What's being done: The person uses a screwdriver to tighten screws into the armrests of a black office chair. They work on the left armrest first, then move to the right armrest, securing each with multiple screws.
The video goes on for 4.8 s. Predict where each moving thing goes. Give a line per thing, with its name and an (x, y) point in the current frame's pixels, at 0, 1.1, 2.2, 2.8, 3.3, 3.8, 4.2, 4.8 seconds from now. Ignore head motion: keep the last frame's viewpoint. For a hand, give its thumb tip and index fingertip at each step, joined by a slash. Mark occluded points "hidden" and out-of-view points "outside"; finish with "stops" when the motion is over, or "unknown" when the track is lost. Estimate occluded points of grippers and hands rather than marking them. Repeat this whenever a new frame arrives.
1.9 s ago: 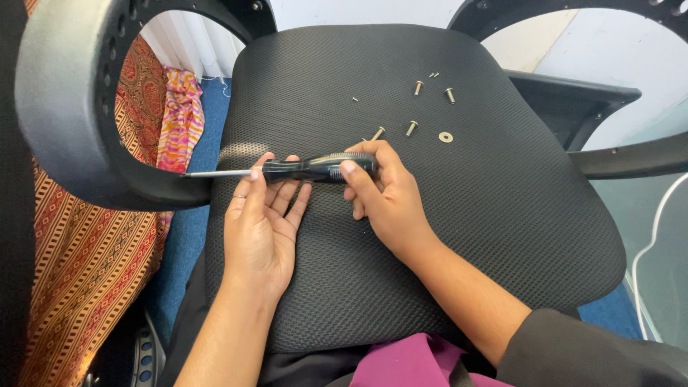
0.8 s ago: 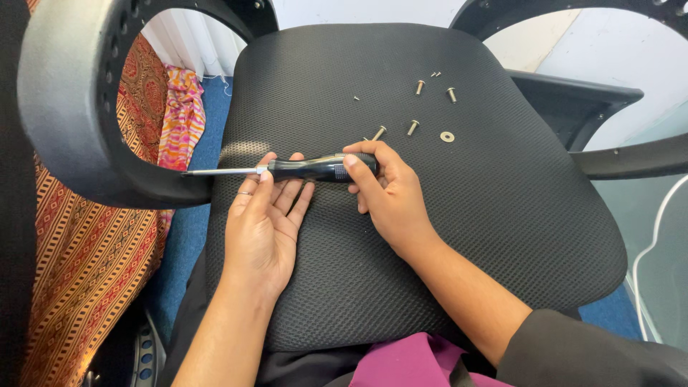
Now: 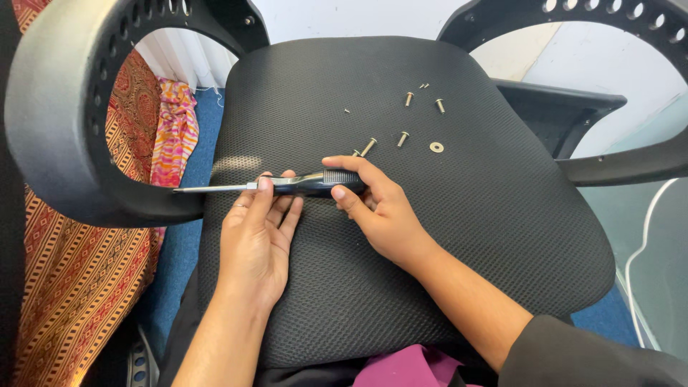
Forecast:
left hand: (263, 180)/(269, 179) (260, 179)/(271, 172) (261, 180)/(270, 163) (252, 182)/(269, 168) (261, 182)/(274, 168) (266, 173)/(279, 165) (271, 184)/(270, 162) (269, 182)/(278, 164)
right hand: (334, 193)/(326, 166) (349, 173)/(352, 173) (344, 190)/(343, 155) (341, 181)/(353, 156) (358, 165)/(362, 163) (350, 186)/(350, 154) (347, 176)/(360, 152) (349, 177)/(359, 161)

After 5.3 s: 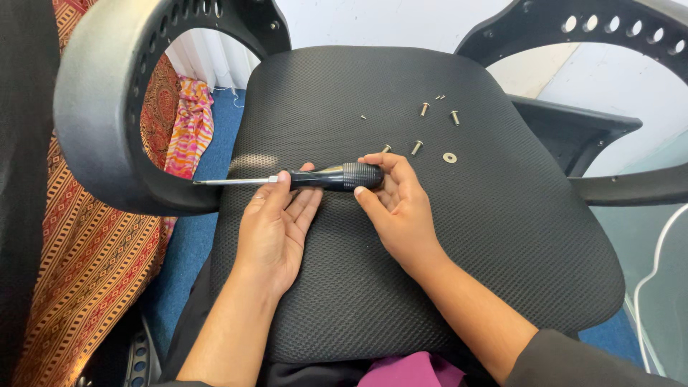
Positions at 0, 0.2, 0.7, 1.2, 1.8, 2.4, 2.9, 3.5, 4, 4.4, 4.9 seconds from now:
black-handled screwdriver: (291, 180) (292, 183) (291, 181) (300, 184) (381, 193) (390, 185) (385, 188) (395, 174) (325, 173) (291, 155) (278, 149)
tiny metal screw: (195, 183) (194, 182) (193, 182) (205, 175) (299, 167) (314, 153) (312, 161) stops
left hand: (280, 173)/(287, 180) (284, 181)/(286, 182) (281, 176)/(294, 164) (298, 180)/(308, 165) (278, 177)/(279, 157) (288, 178)/(296, 164) (302, 183)/(310, 166) (300, 181)/(307, 169) (307, 164)/(309, 169) (273, 149)/(281, 151) (259, 141)/(270, 146)
right hand: (358, 190)/(364, 159) (360, 177)/(367, 169) (354, 192)/(360, 165) (349, 200)/(357, 172) (410, 205)/(420, 195) (418, 199)/(427, 193) (413, 203)/(422, 196) (425, 191)/(428, 188) (370, 194)/(373, 172) (368, 164)/(370, 140) (358, 162)/(357, 135)

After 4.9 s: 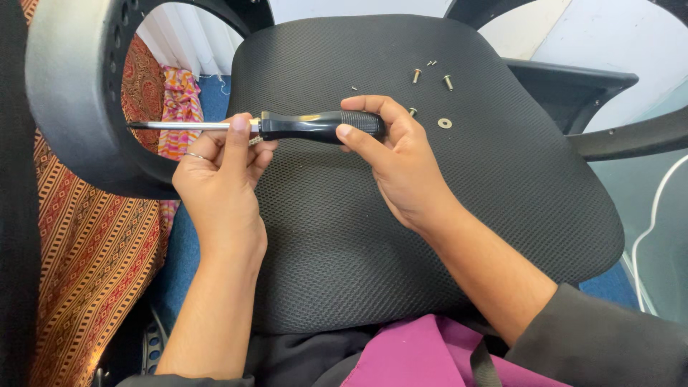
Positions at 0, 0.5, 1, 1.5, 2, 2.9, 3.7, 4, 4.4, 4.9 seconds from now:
black-handled screwdriver: (260, 126) (260, 127) (254, 115) (252, 105) (256, 116) (261, 112) (260, 112) (258, 121) stops
left hand: (239, 118)/(252, 124) (237, 121)/(249, 125) (228, 114)/(244, 121) (230, 100)/(248, 116) (252, 120)/(244, 113) (239, 107)/(250, 109) (233, 104)/(256, 120) (245, 115)/(256, 114) (235, 120)/(236, 104) (240, 118)/(240, 110)
right hand: (343, 133)/(341, 106) (340, 132)/(338, 104) (334, 127)/(330, 90) (350, 86)/(341, 31) (360, 68)/(359, 76) (360, 114)/(369, 56) (374, 123)/(380, 83) (365, 121)/(366, 84) (357, 110)/(355, 91) (352, 113)/(357, 71)

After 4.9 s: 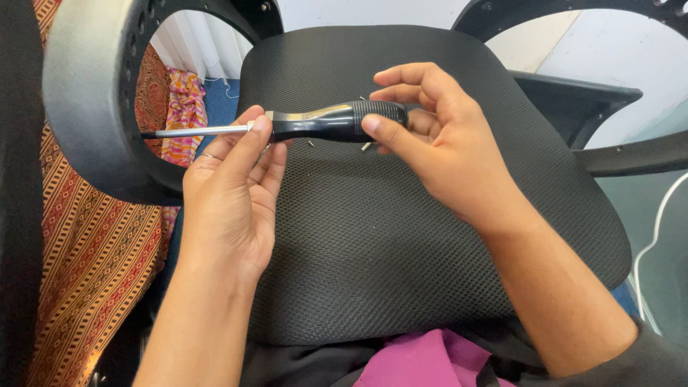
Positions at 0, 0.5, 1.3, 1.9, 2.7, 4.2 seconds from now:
left hand: (258, 123)/(257, 115) (254, 113)/(259, 117) (242, 107)/(261, 115) (271, 139)/(272, 112) (268, 138)/(258, 104) (274, 142)/(276, 121)
right hand: (372, 123)/(377, 81) (374, 117)/(362, 100) (382, 126)/(376, 79) (381, 101)/(373, 98) (377, 120)/(371, 110) (374, 120)/(367, 117)

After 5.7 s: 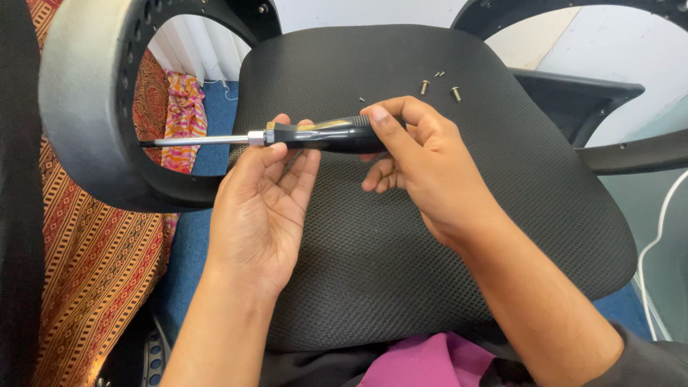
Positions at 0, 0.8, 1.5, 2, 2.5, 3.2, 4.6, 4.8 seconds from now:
black-handled screwdriver: (273, 137) (280, 138) (349, 163) (394, 163) (396, 165) (390, 141) (270, 46) (269, 43)
tiny metal screw: (141, 143) (146, 142) (243, 169) (301, 163) stops
left hand: (276, 145)/(280, 125) (274, 140)/(279, 117) (342, 173)/(359, 178) (278, 188)/(276, 161) (285, 182)/(294, 161) (303, 151)/(308, 157) (279, 48)/(290, 58) (282, 46)/(293, 57)
right hand: (377, 114)/(359, 118) (378, 123)/(370, 114) (425, 149)/(419, 141) (461, 155)/(459, 147) (462, 158)/(459, 150) (477, 132)/(462, 137) (349, 43)/(350, 35) (351, 41)/(351, 34)

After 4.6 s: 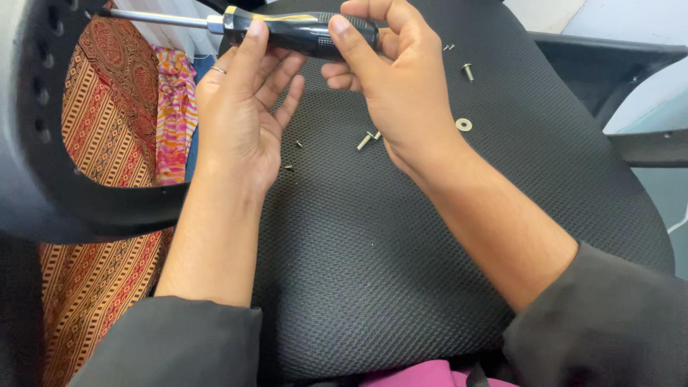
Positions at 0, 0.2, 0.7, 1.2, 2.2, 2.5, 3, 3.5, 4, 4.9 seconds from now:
black-handled screwdriver: (241, 27) (239, 24) (239, 23) (242, 30) (245, 26) (245, 26) (246, 28) (244, 15) stops
left hand: (252, 30)/(269, 42) (256, 27)/(272, 40) (258, 28)/(274, 39) (257, 31)/(274, 44) (264, 30)/(278, 40) (265, 32)/(278, 43) (268, 28)/(282, 40) outside/(285, 15) outside/(276, 3) (234, 5)/(275, 18)
right hand: (339, 22)/(342, 11) (341, 19)/(343, 9) (342, 21)/(343, 9) (341, 25)/(341, 14) (346, 22)/(344, 14) (349, 22)/(345, 17) (350, 22)/(349, 10) (345, 25)/outside (352, 16)/(349, 3) (357, 40)/outside

